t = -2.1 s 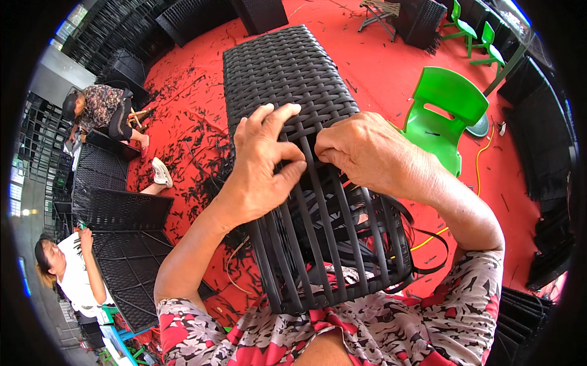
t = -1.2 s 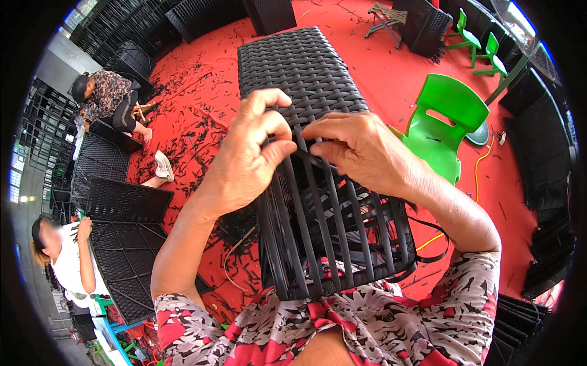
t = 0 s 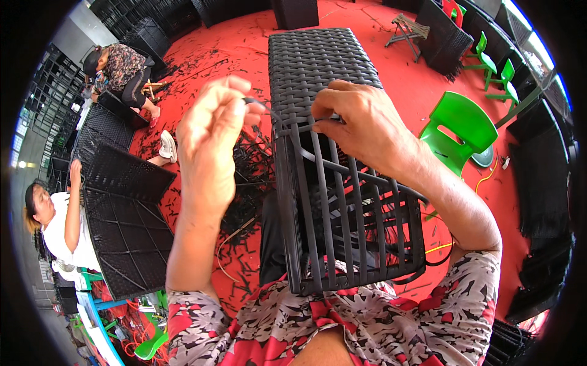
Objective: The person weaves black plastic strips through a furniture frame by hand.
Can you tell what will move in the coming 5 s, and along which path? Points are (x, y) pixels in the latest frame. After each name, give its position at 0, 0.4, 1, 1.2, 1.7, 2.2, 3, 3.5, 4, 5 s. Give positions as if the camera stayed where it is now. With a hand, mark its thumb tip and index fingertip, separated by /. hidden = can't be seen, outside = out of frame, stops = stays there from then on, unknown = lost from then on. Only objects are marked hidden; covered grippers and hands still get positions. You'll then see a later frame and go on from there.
long black plastic weaving strip: (298, 128) (284, 140) (307, 142) (316, 149) (307, 159) (305, 162) (303, 151) (301, 138) (297, 156) (358, 173)
left hand: (238, 98)/(251, 92) (264, 163)/(273, 161) (308, 174)/(275, 168) (307, 170)/(280, 169) (294, 168)/(277, 173) (293, 161)/(283, 170) (270, 157)/(263, 156) (308, 167)/(304, 153) (304, 170)/(305, 170) (281, 173)/(283, 166)
right hand: (322, 123)/(323, 117) (307, 127)/(315, 120) (320, 142)/(327, 144) (330, 149)/(336, 152) (317, 152)/(324, 156) (311, 157)/(317, 161) (284, 105)/(281, 93) (295, 127)/(285, 120) (289, 150)/(282, 136) (437, 172)/(433, 168)

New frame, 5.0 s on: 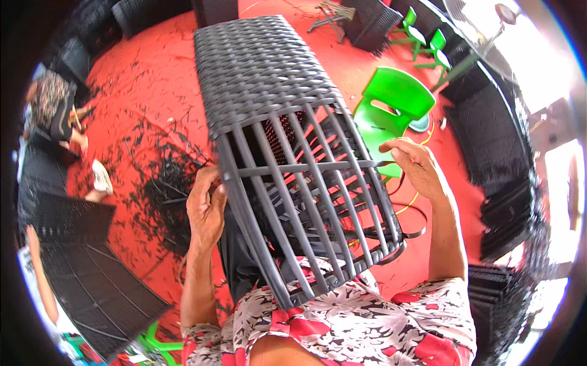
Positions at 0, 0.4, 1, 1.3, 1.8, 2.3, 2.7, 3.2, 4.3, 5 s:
long black plastic weaving strip: (307, 167) (292, 159) (268, 136) (260, 138) (287, 136) (284, 138) (293, 133) (283, 136) (294, 135) (271, 139)
left hand: (223, 182)/(224, 174) (189, 176)/(187, 180) (140, 190)/(140, 189) (137, 183)/(131, 172) (212, 166)/(202, 156) (199, 170)/(199, 173) (187, 161)/(180, 172) (196, 160)/(192, 159) (227, 180)/(221, 170) (145, 194)/(144, 196)
right hand: (392, 151)/(386, 148) (382, 146)/(378, 138) (363, 121)/(358, 114) (363, 102)/(361, 101) (387, 103)/(393, 120) (377, 111)/(379, 115) (372, 118)/(371, 116) (373, 120)/(377, 122) (381, 122)/(382, 122) (346, 119)/(345, 114)

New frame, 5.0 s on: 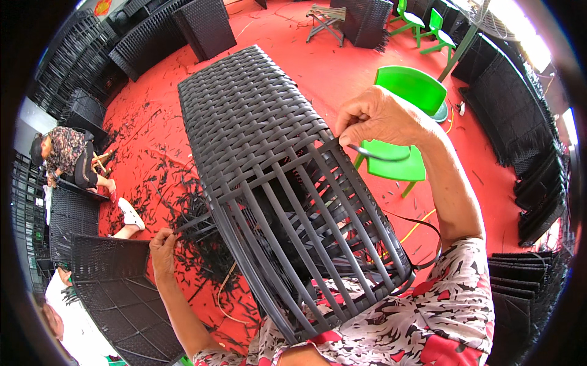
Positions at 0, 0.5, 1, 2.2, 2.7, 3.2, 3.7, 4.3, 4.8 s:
long black plastic weaving strip: (280, 170) (284, 166) (326, 145) (355, 105) (371, 107) (347, 99) (332, 145) (345, 137) (354, 133)
left hand: (174, 234)/(174, 236) (160, 248)/(161, 248) (171, 191)/(171, 183) (344, 123)/(340, 134) (333, 110)/(333, 126) (199, 158)/(204, 154) (192, 235)/(197, 235) (207, 222)/(213, 218) (237, 211)/(233, 207)
right hand: (343, 142)/(342, 136) (371, 128)/(367, 119) (371, 120)/(370, 115) (364, 123)/(355, 111) (378, 127)/(367, 137) (376, 124)/(357, 114) (358, 146)/(342, 125) (396, 125)/(390, 105) (425, 99)/(409, 92)

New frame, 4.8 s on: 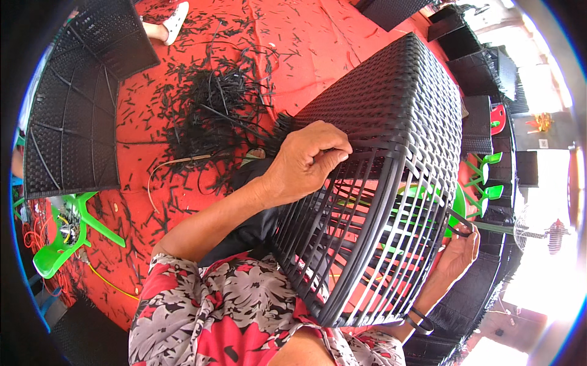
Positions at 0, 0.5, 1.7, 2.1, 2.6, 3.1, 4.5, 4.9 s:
long black plastic weaving strip: (454, 215) (440, 206) (413, 189) (404, 188) (417, 191) (419, 188) (384, 169) (384, 165)
left hand: (342, 154)/(346, 148) (338, 151)/(342, 144) (277, 99)/(278, 96) (265, 97)/(265, 97) (303, 130)/(297, 125) (284, 107)/(274, 106) (225, 80)/(226, 79) (227, 77)/(226, 77)
right hand: (474, 236)/(472, 223) (460, 232)/(459, 223) (445, 215)/(443, 208) (435, 215)/(440, 202) (441, 208)/(446, 201) (444, 207)/(446, 192) (440, 198)/(430, 201) (438, 198)/(427, 190)

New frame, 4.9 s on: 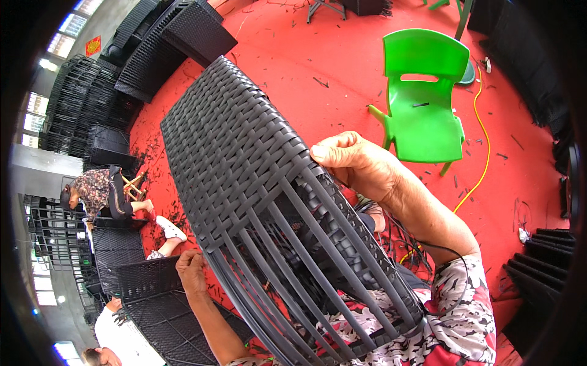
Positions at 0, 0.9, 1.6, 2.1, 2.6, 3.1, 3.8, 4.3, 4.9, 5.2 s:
long black plastic weaving strip: (303, 165) (301, 161) (302, 159) (304, 152) (306, 156) (316, 157) (340, 158) (438, 98) (438, 83) (486, 83)
left hand: (198, 253)/(197, 253) (205, 253)/(205, 251) (208, 256)/(209, 257) (215, 252)/(216, 252) (174, 253)/(177, 248) (208, 237)/(216, 231) (174, 244)/(176, 233) (424, 137)/(418, 118) (402, 108)/(393, 93) (501, 24)/(456, 25)
right hand: (317, 154)/(303, 167) (306, 147)/(317, 172) (322, 160)/(330, 153) (329, 153)/(318, 145) (321, 157)/(308, 160) (311, 143)/(314, 164) (350, 160)/(351, 159) (465, 82)/(461, 64) (516, 130)/(514, 131) (517, 99)/(510, 77)

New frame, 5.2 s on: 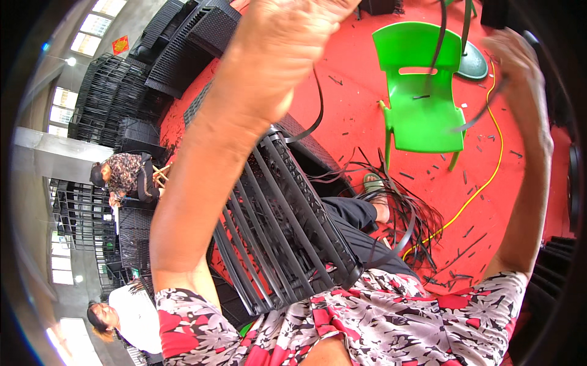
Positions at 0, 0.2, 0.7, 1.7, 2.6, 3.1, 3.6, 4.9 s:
long black plastic weaving strip: (440, 41) (351, 81) (325, 108) (329, 92) (197, 76) (224, 105) (234, 102) (300, 128)
left hand: outside (332, 1)/(308, 12) (327, 58)/(328, 76) (234, 61)/(246, 56) (273, 71)/(298, 75) (147, 105)/(166, 97) (211, 115)/(217, 104) (270, 169)/(255, 155)
right hand: (506, 66)/(491, 42) (398, 98)/(396, 91) (366, 179)/(371, 174) (401, 128)/(403, 134) (244, 62)/(243, 58) (298, 95)/(303, 96) (261, 106)/(257, 98) (324, 116)/(329, 116)

